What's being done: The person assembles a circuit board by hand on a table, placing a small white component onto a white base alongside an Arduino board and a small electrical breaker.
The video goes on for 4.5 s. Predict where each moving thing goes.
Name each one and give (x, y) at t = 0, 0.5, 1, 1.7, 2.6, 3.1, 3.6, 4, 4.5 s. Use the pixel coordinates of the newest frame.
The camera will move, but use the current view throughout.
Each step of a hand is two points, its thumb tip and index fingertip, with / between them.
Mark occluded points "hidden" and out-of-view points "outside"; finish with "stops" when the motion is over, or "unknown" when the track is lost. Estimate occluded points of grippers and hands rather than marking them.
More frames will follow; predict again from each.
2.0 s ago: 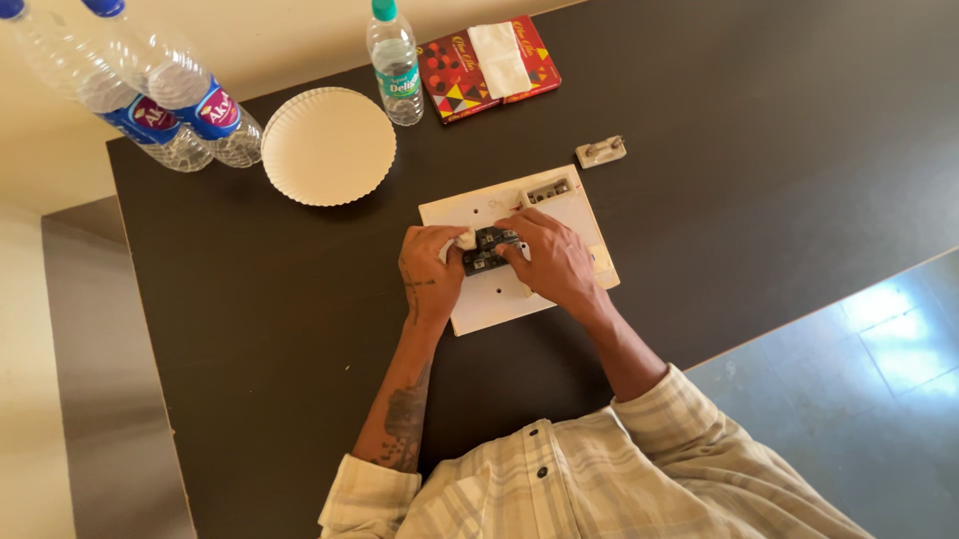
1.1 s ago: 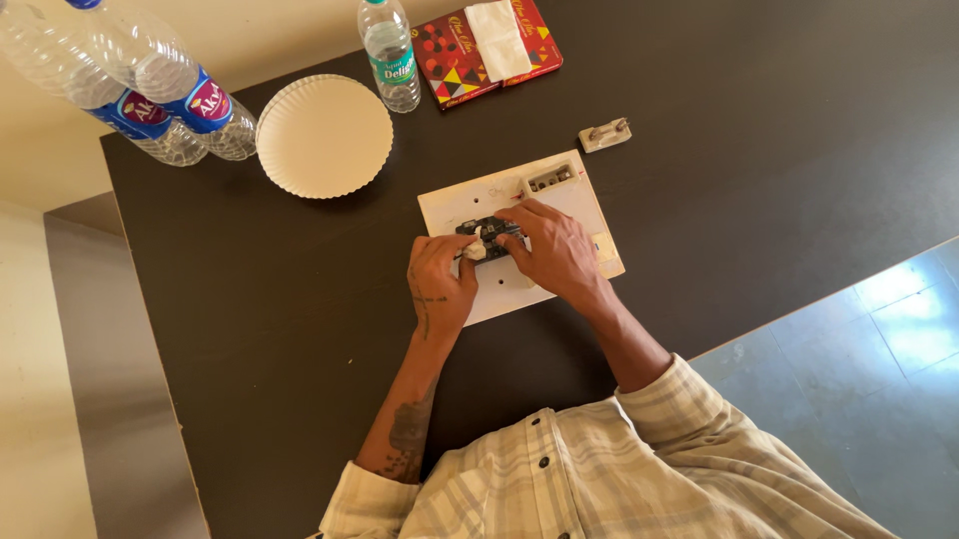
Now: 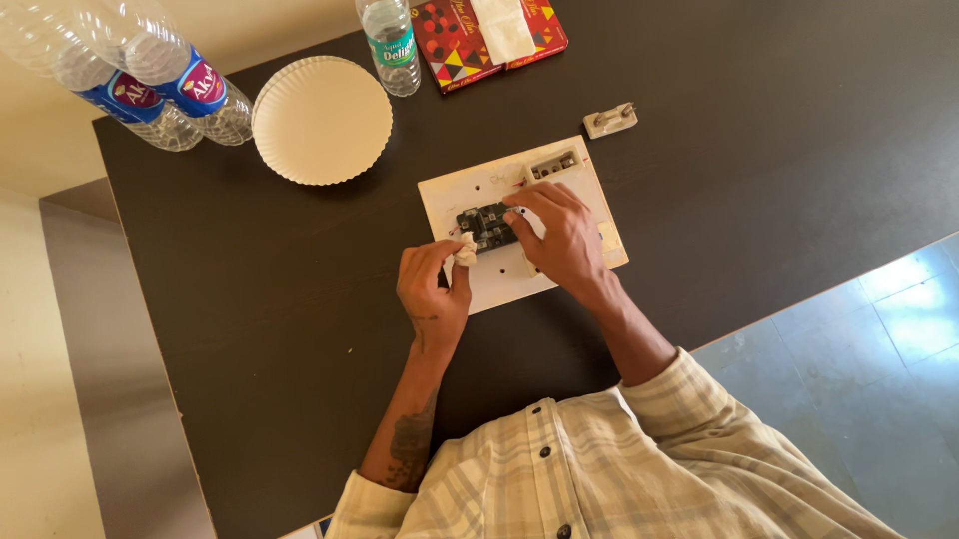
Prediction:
small crumpled white tissue wad: (465, 250) (503, 241) (488, 208) (477, 202) (487, 231) (485, 233) (490, 215) (471, 200) (460, 167)
left hand: (464, 256)/(460, 243) (490, 259)/(483, 251) (470, 233)/(471, 225) (466, 235)/(468, 228) (466, 236)/(470, 229) (466, 237)/(469, 229) (467, 234)/(468, 229) (469, 230)/(465, 224) (447, 226)/(433, 209)
right hand: (505, 214)/(508, 196) (508, 248)/(500, 224) (488, 213)/(483, 203) (476, 201)/(478, 196) (490, 230)/(494, 231) (488, 229)/(492, 227) (493, 209)/(495, 203) (477, 197)/(464, 195) (465, 166)/(456, 157)

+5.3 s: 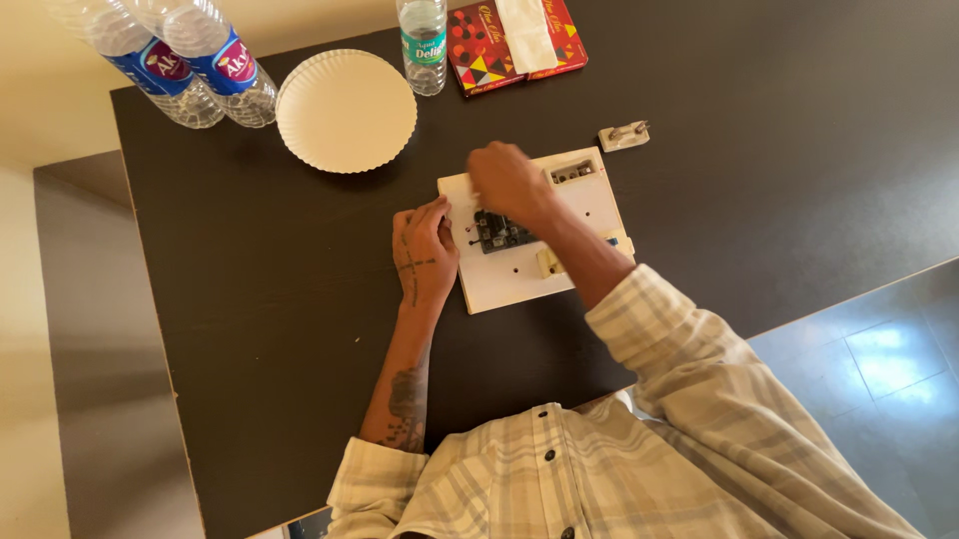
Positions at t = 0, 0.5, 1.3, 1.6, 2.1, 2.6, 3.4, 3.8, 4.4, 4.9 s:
small crumpled white tissue wad: (471, 191) (461, 201) (509, 195) (527, 193) (451, 204) hidden hidden hidden (552, 165) hidden
left hand: (444, 222)/(448, 206) (445, 222)/(449, 207) (446, 224)/(448, 209) (448, 224)/(448, 210) (448, 225)/(449, 211) (450, 226)/(447, 209) (451, 225)/(447, 207) (450, 225)/(450, 208) (445, 223)/(443, 205) (523, 245)/(499, 209)
right hand: (485, 193)/(485, 190) (472, 202)/(467, 198) (531, 152)/(532, 157) (535, 188)/(524, 184) (458, 203)/(456, 197) (530, 165)/(532, 158) (527, 156)/(526, 152) (458, 181)/(455, 178) (559, 163)/(543, 166) (532, 188)/(523, 181)

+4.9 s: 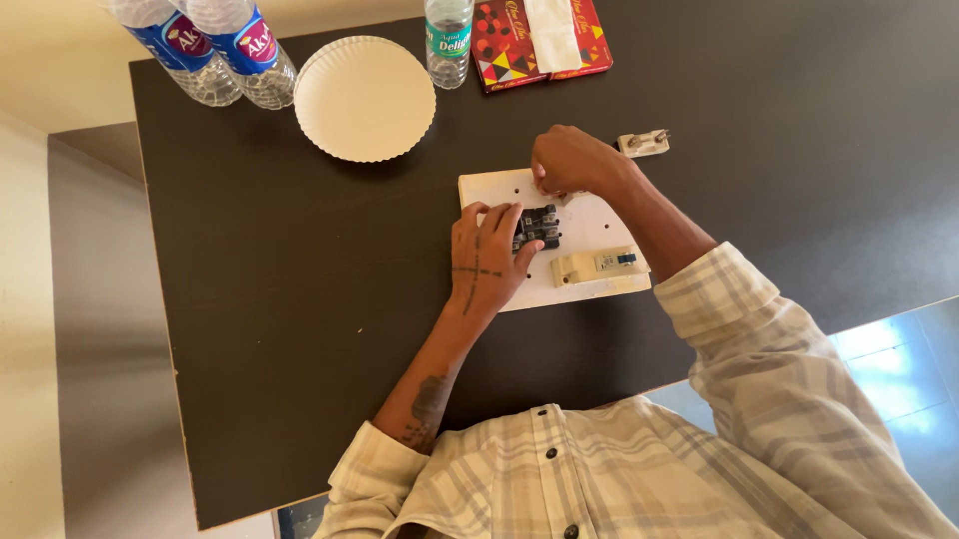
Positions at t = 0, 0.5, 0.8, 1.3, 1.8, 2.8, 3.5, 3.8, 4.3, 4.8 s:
small crumpled white tissue wad: hidden hidden hidden hidden hidden hidden hidden (567, 188) (572, 204) (578, 219)
right hand: (550, 188)/(541, 180) (553, 184)/(547, 184) (562, 193)/(542, 193) (566, 193)/(552, 193) (574, 192)/(558, 182) (559, 166)/(554, 163) (561, 205)/(569, 207) (566, 215)/(560, 202) (562, 205)/(569, 200) (580, 230)/(577, 231)

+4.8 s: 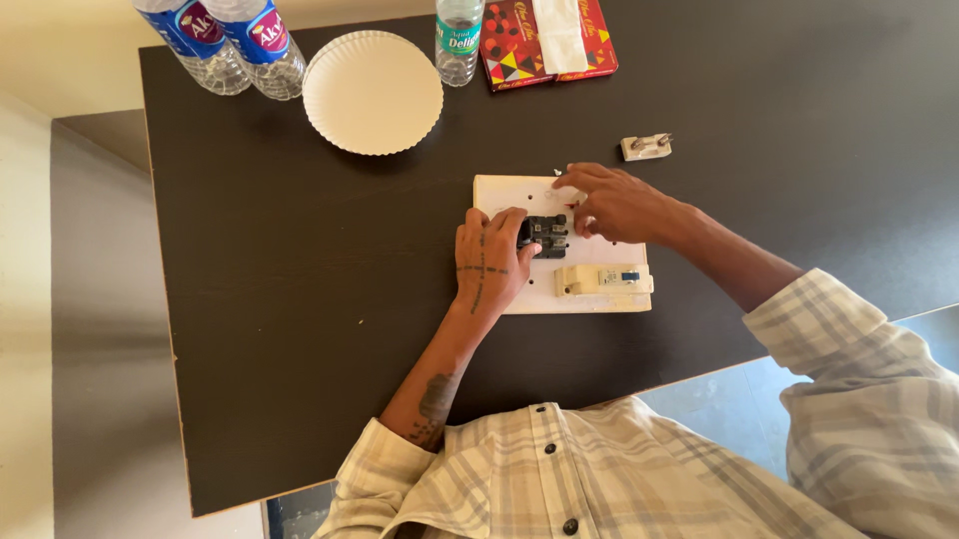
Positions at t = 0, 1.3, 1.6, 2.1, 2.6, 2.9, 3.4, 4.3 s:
white board with mounted electrical components: (560, 244) (569, 256) (565, 260) (560, 269) (553, 275) stops
small crumpled white tissue wad: (587, 225) (584, 237) (578, 241) (583, 249) (588, 258) (591, 263) (587, 262) (579, 261)
left hand: (539, 250)/(525, 214) (544, 259)/(531, 216) (538, 265)/(532, 225) (523, 270)/(526, 235) (516, 276)/(521, 241) (517, 276)/(521, 242) (509, 276)/(517, 244) (517, 285)/(519, 245)
right hand: (590, 236)/(586, 237) (599, 250)/(580, 236) (595, 253)/(572, 238) (617, 256)/(591, 251) (594, 266)/(580, 263) (607, 267)/(594, 261) (588, 268)/(581, 260) (604, 270)/(587, 261)

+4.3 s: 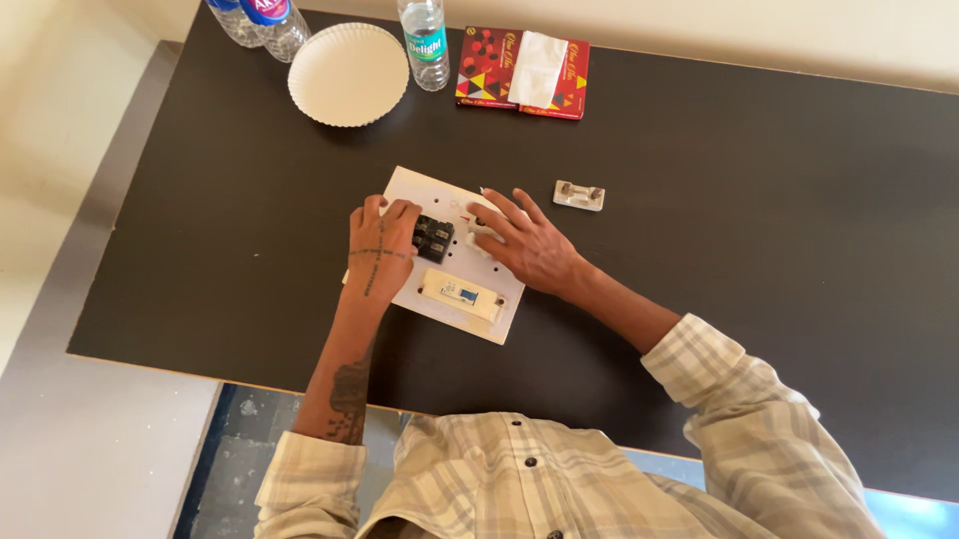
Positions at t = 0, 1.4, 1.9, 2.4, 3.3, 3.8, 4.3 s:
small crumpled white tissue wad: (472, 238) (458, 234) (525, 232) (473, 222) (475, 206) (477, 201) (504, 216)
left hand: (411, 248)/(416, 209) (431, 232)/(429, 234) (433, 234)/(431, 233) (438, 234)/(433, 229) (448, 243)/(436, 234) stops
right hand: (494, 252)/(480, 240) (469, 239)/(461, 231) (530, 242)/(517, 236) (487, 230)/(472, 222) (495, 209)/(479, 203) (494, 204)/(478, 198) (508, 214)/(503, 206)

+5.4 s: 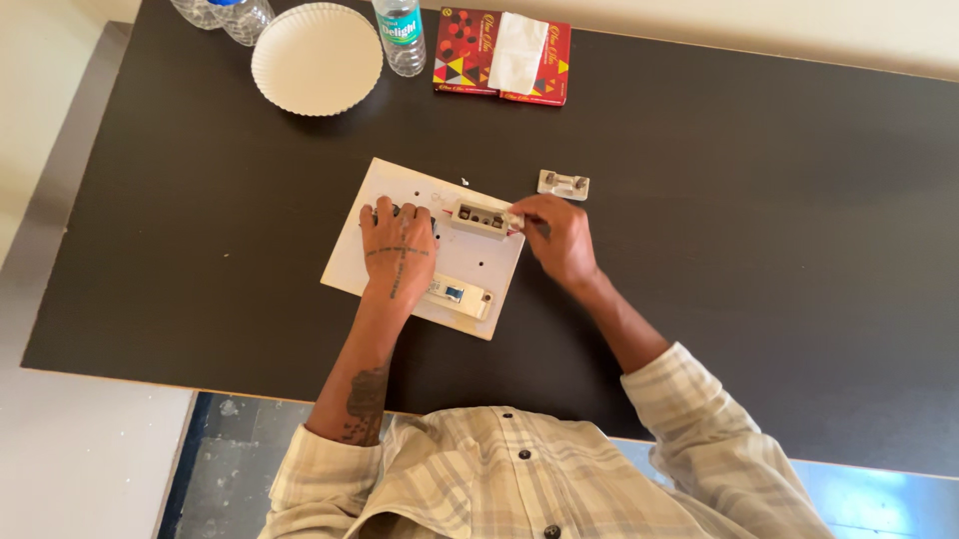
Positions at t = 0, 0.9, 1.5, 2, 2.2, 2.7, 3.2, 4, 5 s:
small crumpled white tissue wad: (515, 220) (521, 224) (518, 223) (524, 216) (530, 208) (528, 207) (526, 211) (517, 248) (516, 241)
left hand: (434, 240)/(418, 227) (434, 237)/(419, 222) (435, 238)/(419, 226) (437, 237)/(421, 225) (437, 239)/(421, 225) (436, 238)/(421, 226) (435, 238)/(420, 227) (496, 225)/(501, 208) (492, 225)/(504, 204)
right hand: (522, 220)/(515, 206) (518, 224)/(525, 215) (515, 221)/(522, 218) (528, 217)/(529, 217) (534, 213)/(538, 210) (535, 210)/(538, 210) (532, 213)/(535, 214) (523, 253)/(525, 237) (518, 246)/(522, 236)

